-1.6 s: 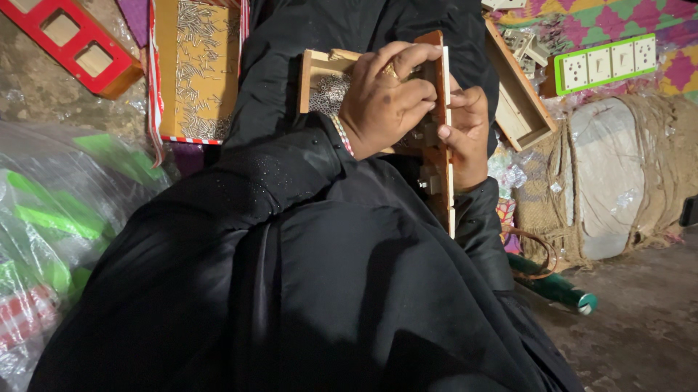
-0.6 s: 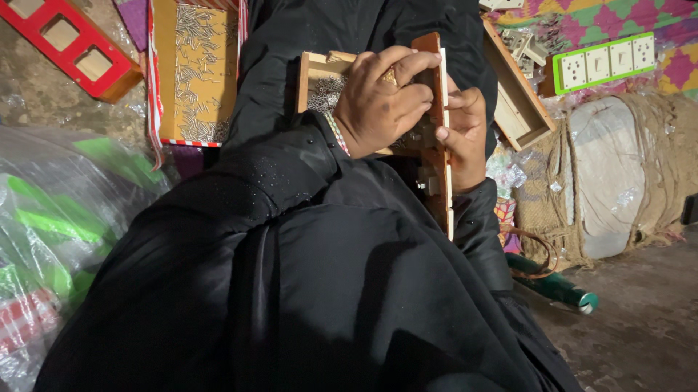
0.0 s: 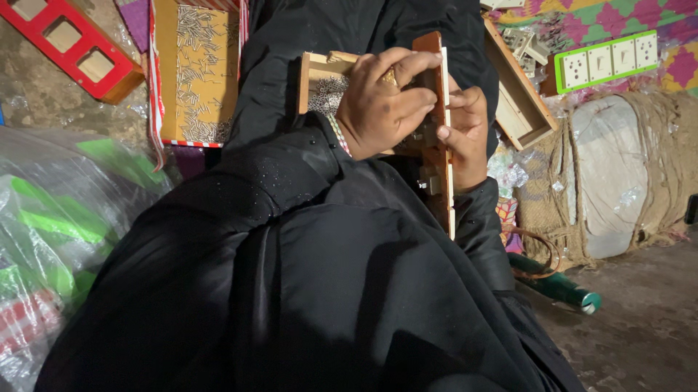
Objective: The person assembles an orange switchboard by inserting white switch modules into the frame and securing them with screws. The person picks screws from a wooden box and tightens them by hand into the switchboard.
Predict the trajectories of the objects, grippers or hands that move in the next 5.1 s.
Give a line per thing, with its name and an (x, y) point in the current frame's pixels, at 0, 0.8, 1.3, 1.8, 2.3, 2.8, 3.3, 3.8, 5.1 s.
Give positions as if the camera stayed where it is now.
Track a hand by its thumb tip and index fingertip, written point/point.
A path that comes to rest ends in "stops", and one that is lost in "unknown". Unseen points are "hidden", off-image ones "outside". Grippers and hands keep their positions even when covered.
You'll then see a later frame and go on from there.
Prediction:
orange switchboard with white switch modules: (441, 136) (440, 133) (438, 135) (437, 138) (437, 132) (434, 135) (418, 132) (415, 134) (433, 132)
left hand: (431, 105)/(425, 104) (407, 112)/(423, 106) (407, 115)/(423, 108) (409, 119)/(427, 104) (391, 112)/(400, 104) (347, 110)/(347, 109) (386, 114)/(385, 107) (383, 113)/(384, 106) (419, 116)/(418, 109)
right hand: (439, 128)/(452, 98) (439, 128)/(452, 101) (436, 129)/(450, 99) (434, 130)/(448, 102) (435, 126)/(449, 96) (425, 128)/(443, 100) (405, 137)/(424, 101) (396, 170)/(411, 102) (421, 164)/(434, 107)

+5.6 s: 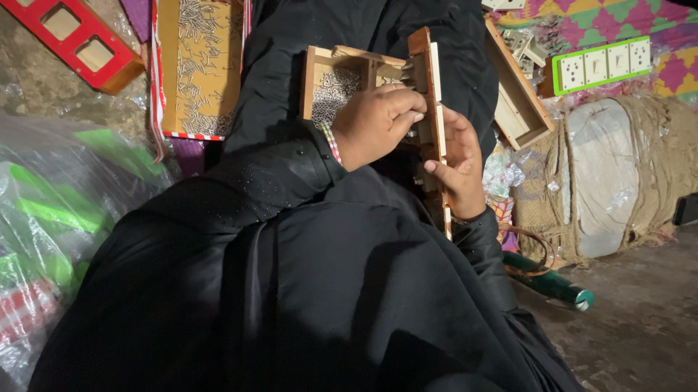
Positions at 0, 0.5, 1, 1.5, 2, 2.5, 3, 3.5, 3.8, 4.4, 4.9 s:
orange switchboard with white switch modules: (436, 133) (435, 133) (434, 132) (433, 133) (433, 132) (433, 133) (431, 134) (423, 133) (410, 134) stops
left hand: (421, 113)/(423, 109) (420, 112)/(420, 109) (419, 113)/(414, 112) (421, 118)/(421, 113) (414, 120)/(419, 115) (403, 122)/(418, 114) (405, 130)/(422, 120) (347, 104)/(345, 102) (350, 105)/(347, 104) (375, 133)/(376, 124) (383, 134)/(382, 124)
right hand: (424, 164)/(439, 109) (423, 165)/(438, 109) (423, 165)/(437, 109) (421, 166)/(436, 109) (420, 166)/(435, 110) (420, 167)/(435, 109) (419, 167)/(436, 109) (407, 170)/(431, 122) (396, 174)/(418, 130) (397, 172)/(420, 142) (397, 183)/(418, 149)

